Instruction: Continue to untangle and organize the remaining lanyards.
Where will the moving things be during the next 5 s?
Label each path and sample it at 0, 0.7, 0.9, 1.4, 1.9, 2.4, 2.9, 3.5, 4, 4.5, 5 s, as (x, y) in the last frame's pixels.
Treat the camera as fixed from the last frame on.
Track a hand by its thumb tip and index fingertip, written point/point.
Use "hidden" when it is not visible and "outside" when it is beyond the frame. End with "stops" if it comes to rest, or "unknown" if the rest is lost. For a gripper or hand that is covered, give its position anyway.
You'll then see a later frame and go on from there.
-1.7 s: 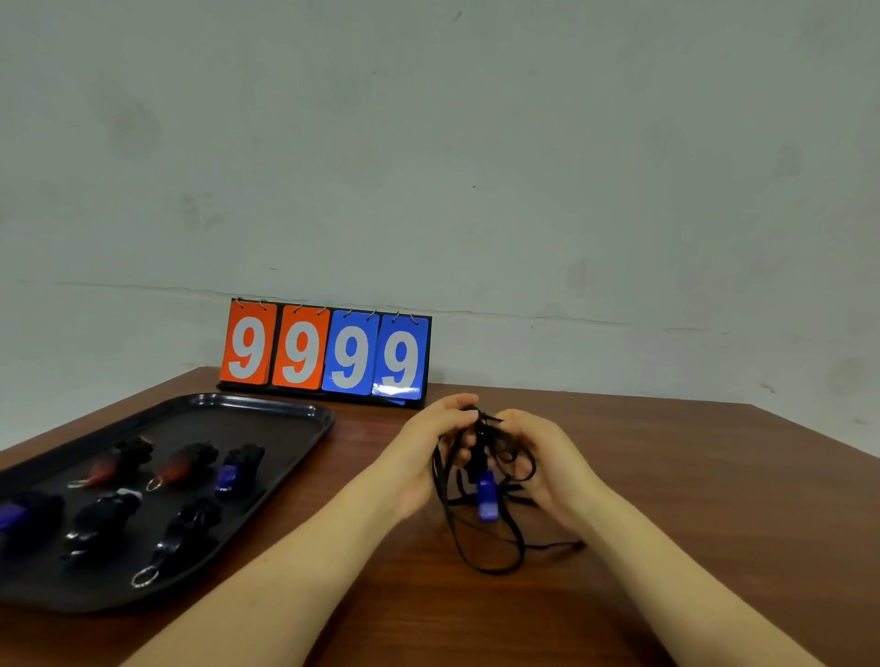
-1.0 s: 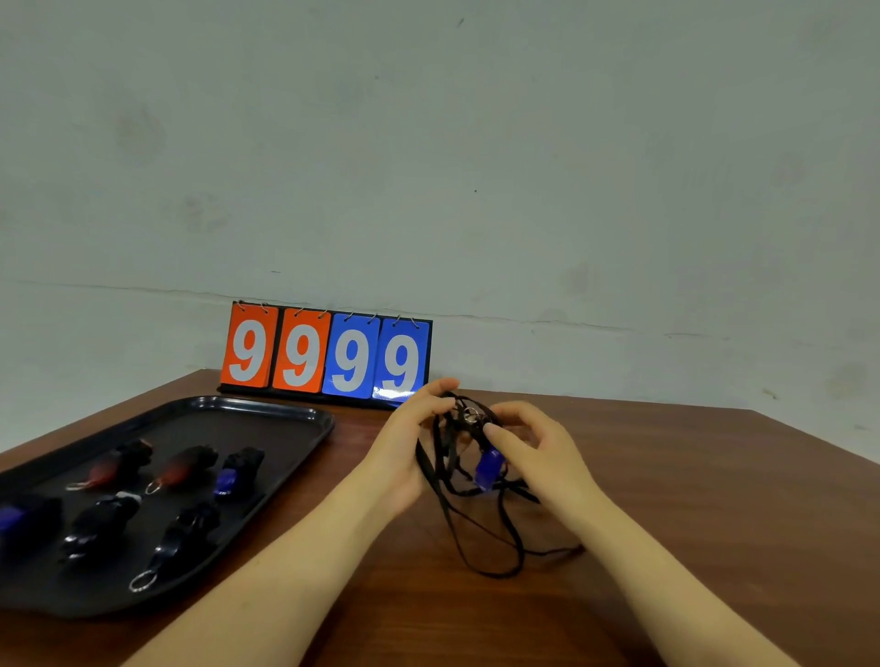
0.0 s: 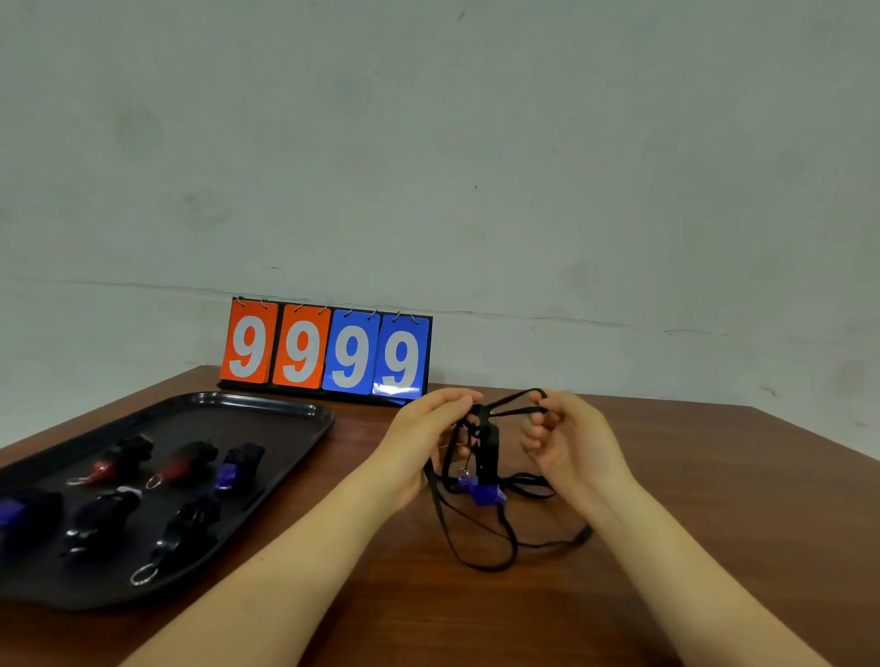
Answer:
blue whistle on black lanyard: (481, 491) (457, 508) (453, 508) (416, 481) (409, 501) (402, 481) (402, 497) (411, 490) (422, 481) (424, 494) (447, 456)
tangled black lanyards with black whistle: (483, 459) (440, 478) (431, 472) (425, 472) (393, 453) (383, 440) (415, 458) (491, 477) (475, 481) (483, 491) (485, 478)
red whistle on black lanyard: hidden (577, 477) (577, 477) (577, 477) (599, 483) (619, 487) hidden hidden (633, 495) stops
left hand: (469, 399)/(485, 396) (465, 386)/(483, 387) (448, 393)/(468, 383) (425, 395)/(452, 384) (393, 376)/(419, 357) (368, 366)/(383, 349) (414, 384)/(427, 372) (475, 433)/(500, 427) (473, 406)/(491, 399) (484, 411)/(489, 419) (473, 403)/(478, 403)
right hand: (534, 402)/(525, 397) (450, 466)/(437, 450) (510, 410)/(495, 426) (556, 393)/(535, 399) (537, 459)/(538, 470) (600, 408)/(583, 393) (558, 429)/(536, 417) (572, 393)/(588, 416) (480, 428)/(480, 414) (494, 414)/(484, 422) (524, 417)/(520, 388)

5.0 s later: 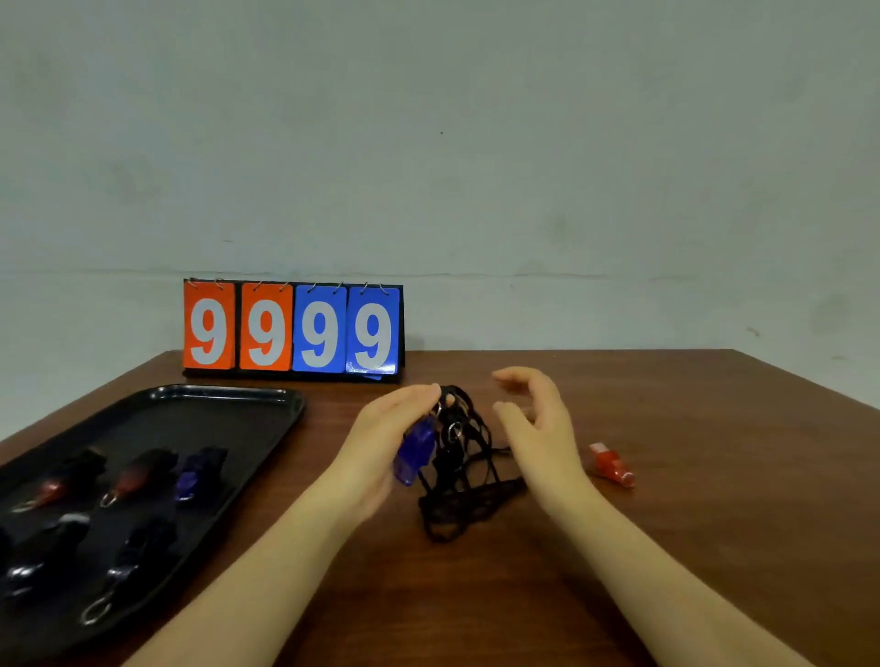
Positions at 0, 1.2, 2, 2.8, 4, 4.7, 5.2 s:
blue whistle on black lanyard: (414, 451) (442, 497) (432, 471) (436, 479) (468, 441) (499, 405) (488, 394)
tangled black lanyards with black whistle: (455, 470) (471, 487) (462, 471) (473, 478) (434, 452) (444, 457) (439, 465)
left hand: (440, 392)/(444, 392) (451, 401)/(467, 421) (435, 391)/(446, 404) (452, 396)/(459, 392) (415, 381)/(422, 381) (426, 375)/(433, 376) (434, 388)/(445, 397)
right hand: (496, 400)/(489, 371) (460, 416)/(451, 406) (472, 402)/(463, 412) (488, 390)/(487, 388) (448, 431)/(442, 419) (491, 392)/(467, 396) (488, 389)/(474, 386)

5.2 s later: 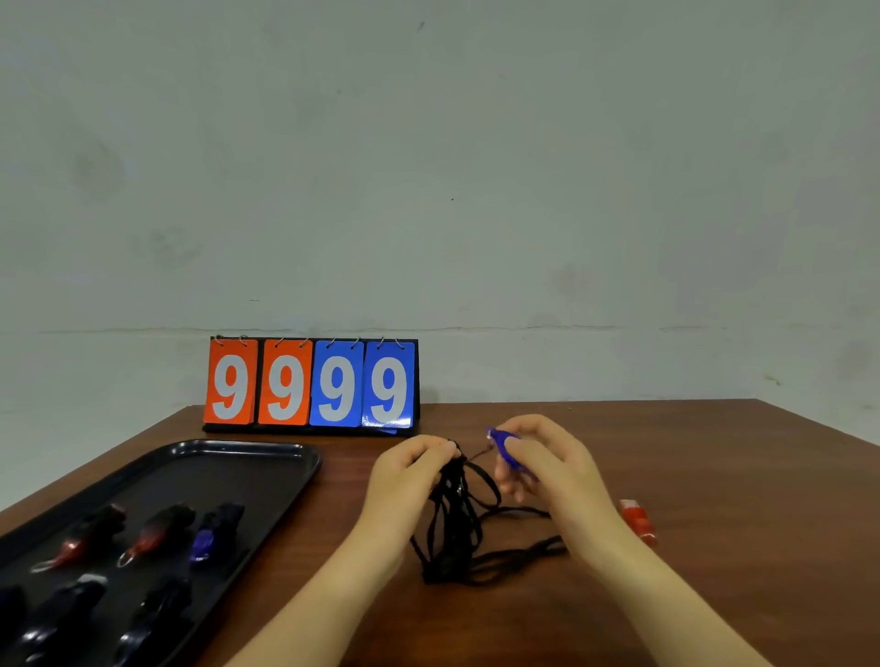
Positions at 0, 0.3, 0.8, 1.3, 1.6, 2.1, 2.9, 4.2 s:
blue whistle on black lanyard: (506, 447) (488, 457) (510, 456) (481, 448) (487, 460) (484, 463) (489, 452) (468, 459)
tangled black lanyards with black whistle: (458, 523) (472, 529) (484, 531) (478, 524) (468, 529) (464, 526) (477, 524) (467, 537)
left hand: (451, 442)/(463, 451) (457, 445)/(475, 445) (467, 452)/(487, 445) (464, 447)/(470, 434) (454, 456)/(460, 437) (447, 446)/(462, 429) (461, 452)/(469, 440) (461, 446)/(466, 443)
right hand: (505, 442)/(492, 440) (478, 460)/(480, 444) (487, 460)/(483, 434) (489, 450)/(475, 416) (479, 460)/(476, 444) (469, 469)/(466, 432) (483, 461)/(477, 433) (466, 475)/(464, 444)

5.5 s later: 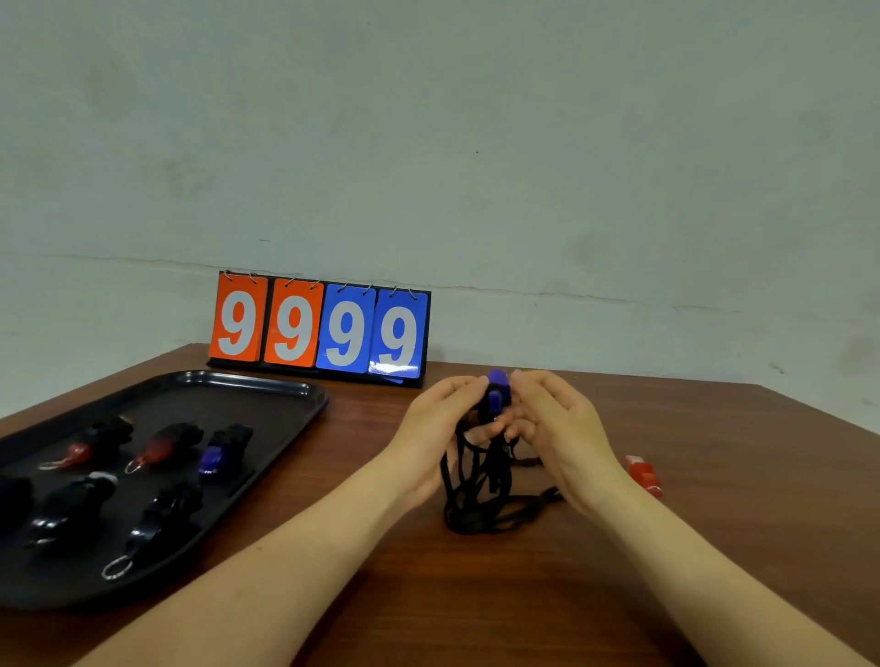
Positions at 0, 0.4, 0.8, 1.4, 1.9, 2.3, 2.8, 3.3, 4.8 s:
blue whistle on black lanyard: (496, 391) (518, 402) (542, 384) (649, 415) (558, 428) (478, 440) (479, 441) hidden (480, 437)
tangled black lanyards with black whistle: (483, 473) (484, 472) (483, 472) (416, 443) (455, 447) (485, 477) (474, 475) (468, 466) (461, 469)
left hand: (483, 379)/(498, 386) (502, 400)/(510, 388) (492, 391)/(499, 397) (399, 353)/(410, 356) (446, 356)/(456, 360) (490, 398)/(499, 400) (487, 395)/(497, 403) (469, 380)/(477, 384) (464, 363)/(477, 387)
right hand: (506, 379)/(497, 388) (513, 385)/(501, 382) (547, 371)/(536, 373) (652, 402)/(627, 387) (478, 417)/(471, 438) (538, 391)/(520, 402) (503, 396)/(485, 394) (496, 397)/(497, 415) (483, 398)/(475, 410)

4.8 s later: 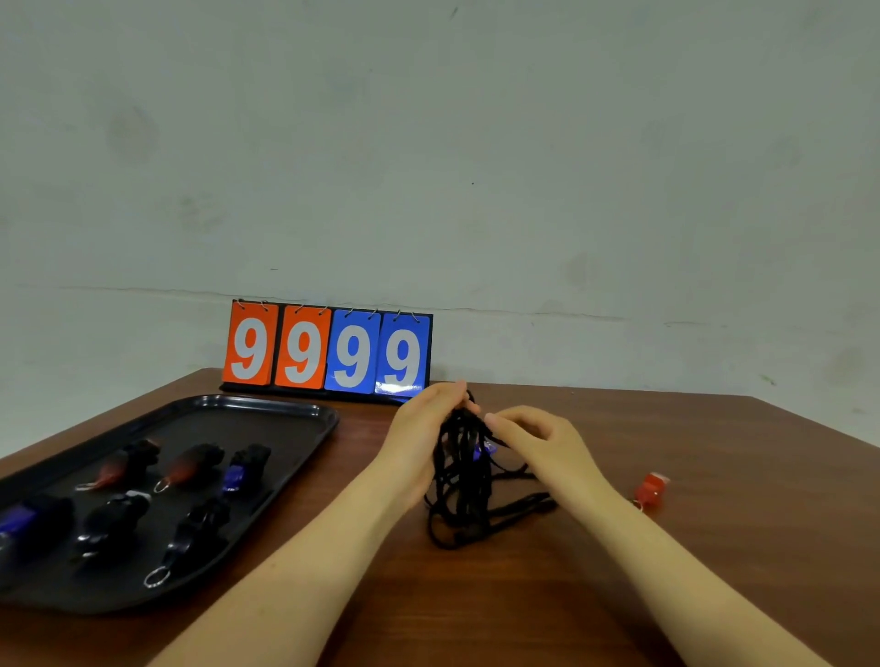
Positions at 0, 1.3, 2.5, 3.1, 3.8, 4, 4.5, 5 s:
blue whistle on black lanyard: (483, 451) (476, 455) (488, 451) (479, 481) (483, 455) (498, 456) (599, 453) (595, 502)
tangled black lanyards with black whistle: (466, 481) (485, 485) (486, 504) (445, 489) (459, 501) (459, 511) (444, 479) (445, 477)
left hand: (466, 383)/(478, 405) (478, 395)/(481, 422) (477, 406)/(483, 425) (403, 382)/(413, 392) (471, 418)/(475, 429) (485, 427)/(496, 443) (406, 379)/(424, 387) (409, 364)/(420, 365)
right hand: (484, 414)/(477, 426) (501, 410)/(491, 428) (497, 458)/(518, 489) (536, 388)/(534, 389) (536, 383)/(532, 412) (532, 386)/(530, 414) (634, 374)/(632, 389) (576, 435)/(591, 428)

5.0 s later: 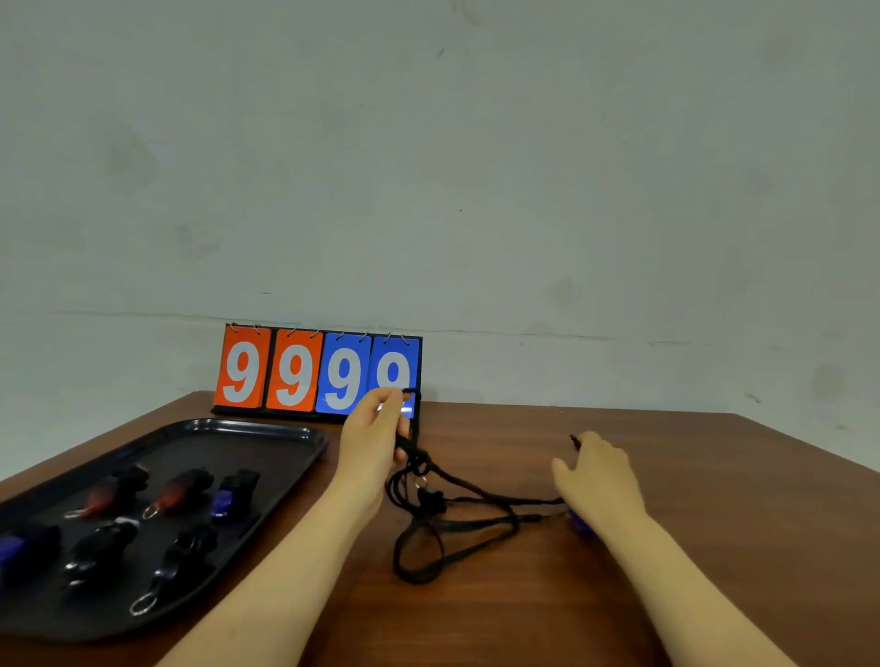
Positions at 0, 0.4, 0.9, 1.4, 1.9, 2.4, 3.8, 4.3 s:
blue whistle on black lanyard: (579, 523) hidden hidden hidden (520, 493) (520, 493) (532, 497) (452, 505)
tangled black lanyards with black whistle: (430, 499) (431, 509) (455, 500) (469, 507) (475, 501) (469, 512) (439, 547) (439, 547)
left hand: (396, 388)/(407, 388) (418, 389)/(432, 398) (393, 394)/(405, 393) (469, 434)/(474, 429) (407, 394)/(422, 405) (455, 430)/(482, 439) (502, 451)/(510, 426) (460, 407)/(476, 427)
right hand: (560, 456)/(576, 449) (457, 450)/(465, 462) (477, 447)/(467, 445) (481, 442)/(471, 457) (520, 428)/(510, 433) (489, 439)/(466, 441) (561, 381)/(554, 395) (615, 398)/(607, 404)

